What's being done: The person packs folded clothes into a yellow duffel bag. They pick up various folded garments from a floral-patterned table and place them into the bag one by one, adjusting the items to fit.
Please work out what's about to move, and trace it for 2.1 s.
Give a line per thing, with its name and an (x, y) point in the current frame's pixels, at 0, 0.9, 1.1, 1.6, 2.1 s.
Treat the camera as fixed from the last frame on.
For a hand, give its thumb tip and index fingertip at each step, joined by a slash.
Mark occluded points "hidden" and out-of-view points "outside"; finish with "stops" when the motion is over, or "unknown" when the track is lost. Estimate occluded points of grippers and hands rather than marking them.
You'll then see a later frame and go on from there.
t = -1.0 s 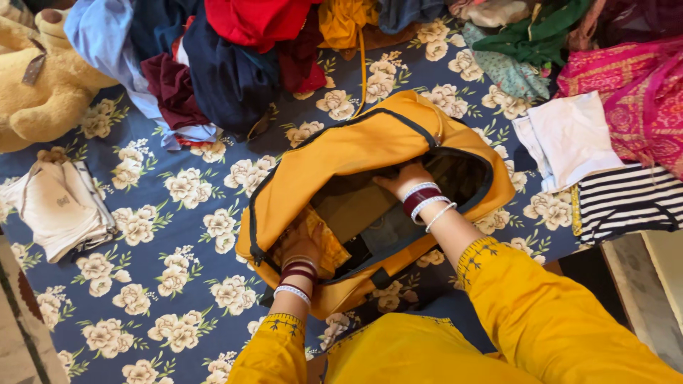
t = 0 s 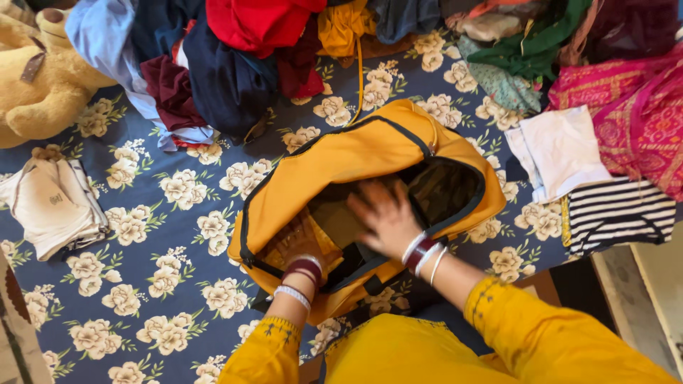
yellow duffel bag: (365, 210) (381, 196) (382, 193) (389, 202) (255, 295)
left hand: (341, 254)/(300, 207) (323, 253)/(298, 269) (321, 253)/(311, 272) (292, 271)/(301, 280) (156, 379)/outside
right hand: (359, 240)/(353, 200) (479, 144)/(510, 111) (483, 132)/(496, 125) (496, 112)/(498, 124) (304, 176)/(315, 182)

